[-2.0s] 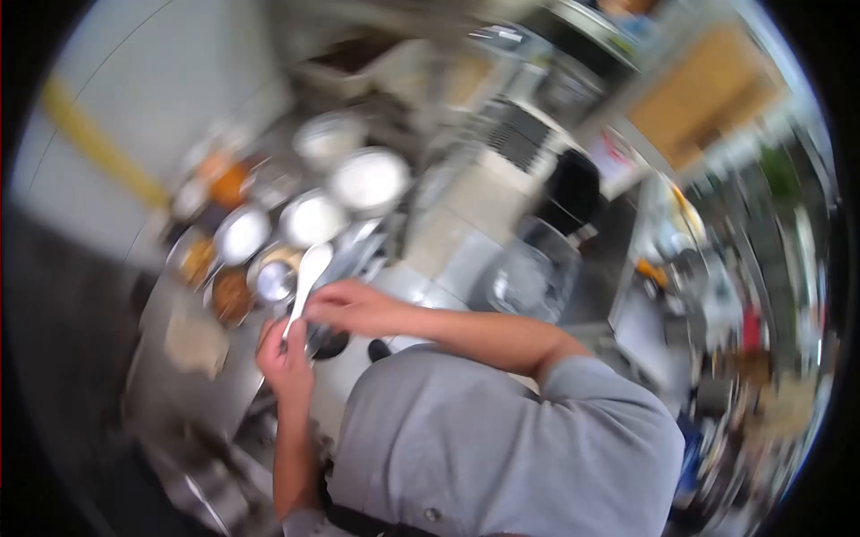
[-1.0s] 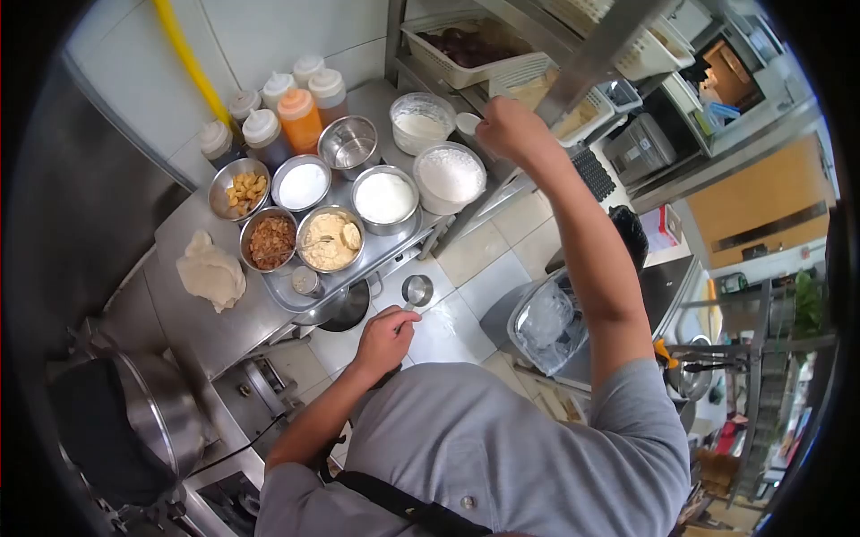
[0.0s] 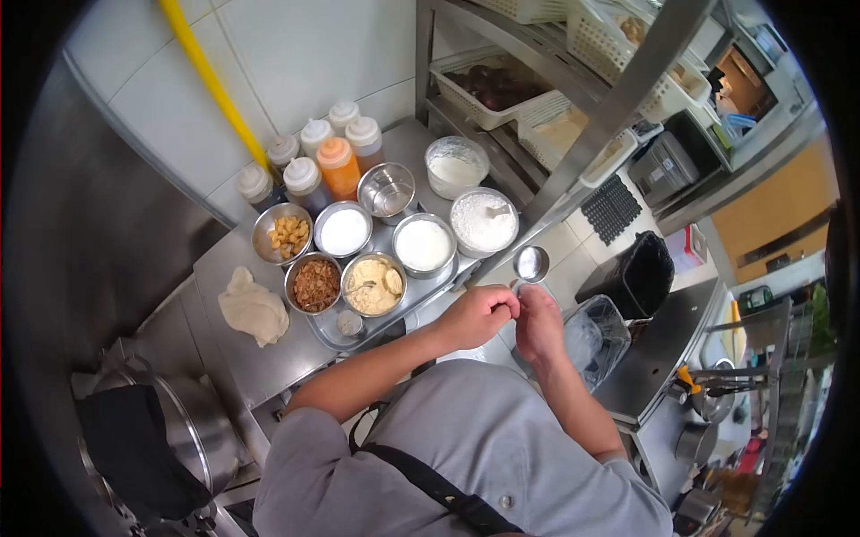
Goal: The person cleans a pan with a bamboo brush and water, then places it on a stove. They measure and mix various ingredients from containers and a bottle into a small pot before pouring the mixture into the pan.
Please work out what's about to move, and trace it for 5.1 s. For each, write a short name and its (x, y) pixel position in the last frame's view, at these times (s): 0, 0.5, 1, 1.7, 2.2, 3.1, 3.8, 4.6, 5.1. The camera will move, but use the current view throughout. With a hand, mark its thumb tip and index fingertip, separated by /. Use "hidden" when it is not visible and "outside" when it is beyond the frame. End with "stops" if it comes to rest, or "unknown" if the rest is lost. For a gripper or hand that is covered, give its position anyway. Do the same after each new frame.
metal measuring spoon: (529, 267) (598, 325) (610, 354) (644, 419) outside outside outside stops
squeeze bottle of amber liquid: (344, 118) (344, 118) (370, 129) (677, 355) outside outside outside outside hidden
left hand: (506, 307)/(511, 312) (384, 137)/(347, 119) (398, 129)/(366, 107) (685, 415)/(712, 350) outside outside outside outside unknown
right hand: (527, 286)/(517, 291) (591, 339)/(588, 341) (601, 367)/(598, 366) (633, 433)/(629, 426) outside outside outside outside outside

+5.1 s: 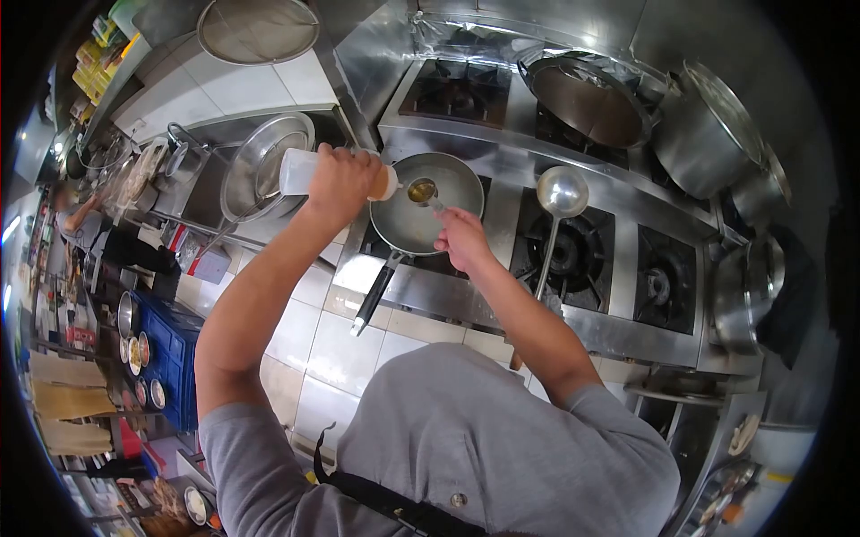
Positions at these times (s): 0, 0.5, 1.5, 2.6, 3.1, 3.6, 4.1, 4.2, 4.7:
metal measuring spoon: (426, 195) (418, 185) (417, 181) (434, 174) (432, 183) (425, 190) stops
squeeze bottle of amber liquid: (337, 176) (328, 168) (329, 156) (349, 176) (353, 179) (352, 173) (351, 167) (351, 167) (352, 159)
left hand: (360, 176)/(366, 164) (354, 167)/(361, 155) (353, 156)/(359, 147) (364, 176)/(373, 161) (366, 179)/(376, 164) (374, 174)/(378, 163) (375, 170)/(381, 160) (375, 169)/(380, 160) (378, 162)/(384, 154)
right hand: (441, 208)/(437, 212) (434, 204)/(430, 206) (432, 201)/(430, 201) (451, 189)/(450, 193) (449, 196)/(447, 200) (442, 201)/(439, 206) stops

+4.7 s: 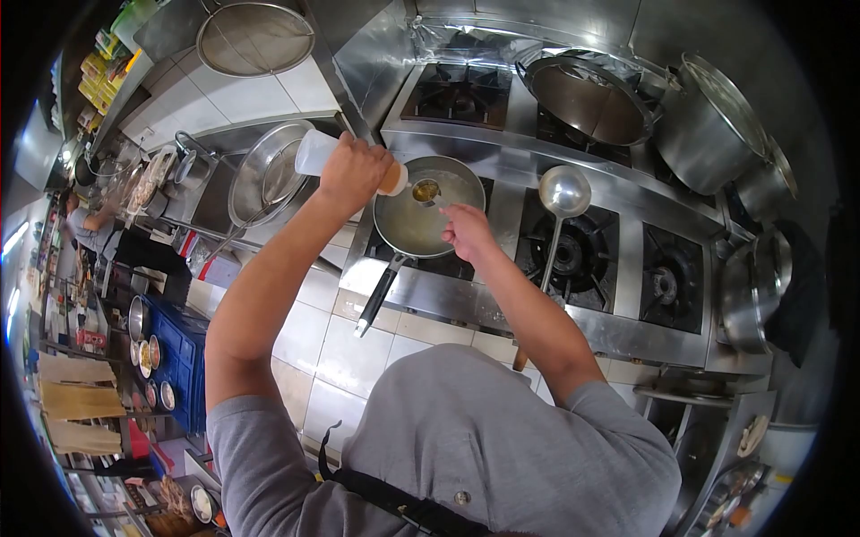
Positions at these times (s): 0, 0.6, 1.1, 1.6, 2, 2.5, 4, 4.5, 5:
metal measuring spoon: (430, 193) (430, 192) (432, 191) (431, 191) (431, 191) (439, 172) (614, 512) outside outside
squeeze bottle of amber liquid: (351, 164) (349, 159) (351, 157) (351, 157) (352, 165) (369, 195) (692, 501) hidden hidden
left hand: (376, 166)/(381, 158) (372, 161)/(378, 154) (372, 159)/(377, 152) (373, 159)/(379, 154) (374, 163)/(380, 158) (381, 201)/(366, 170) (688, 510)/(712, 486) unknown
right hand: (443, 206)/(444, 207) (445, 209)/(445, 209) (448, 208)/(447, 208) (448, 208)/(447, 208) (447, 208)/(447, 208) (458, 184)/(456, 173) outside outside outside

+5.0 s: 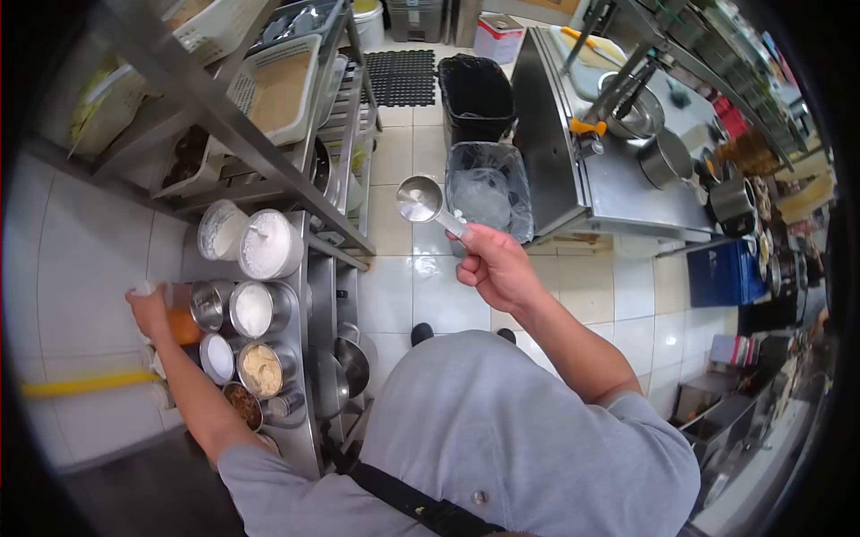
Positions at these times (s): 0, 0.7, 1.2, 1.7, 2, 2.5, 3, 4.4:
metal measuring spoon: (425, 204) (656, 263) (713, 389) (744, 437) (745, 468) (714, 474) stops
left hand: (159, 284)/(131, 290) (739, 294)/(727, 286) unknown
right hand: (468, 231)/(452, 235) (662, 294)/(656, 289) (700, 404)/(699, 400) (729, 442)/(729, 439) (730, 477)/(730, 476) (695, 490)/(696, 489) (782, 456)/(779, 455) unknown

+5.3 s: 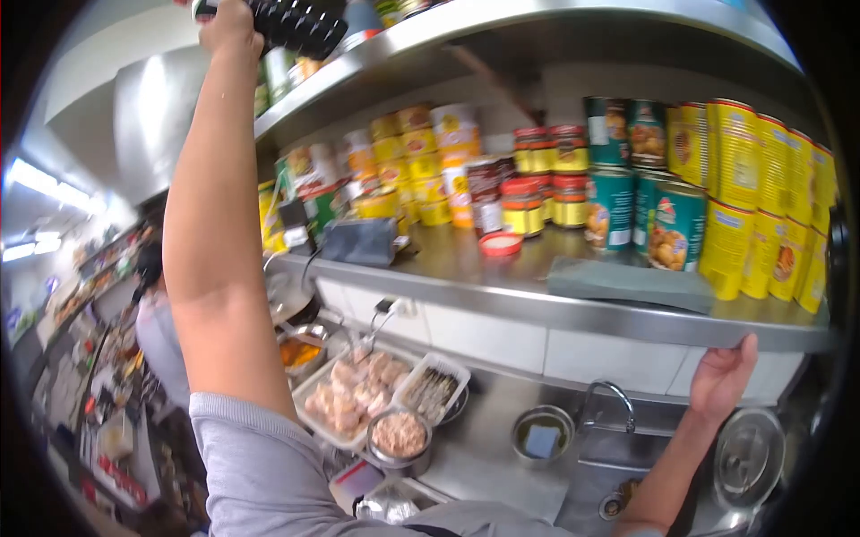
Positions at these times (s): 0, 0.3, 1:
dark bottle with red cap: (279, 21) (204, 259) outside
left hand: outside (163, 129)/(174, 119) outside
right hand: (754, 344)/(748, 317) (751, 327)/(738, 316) outside

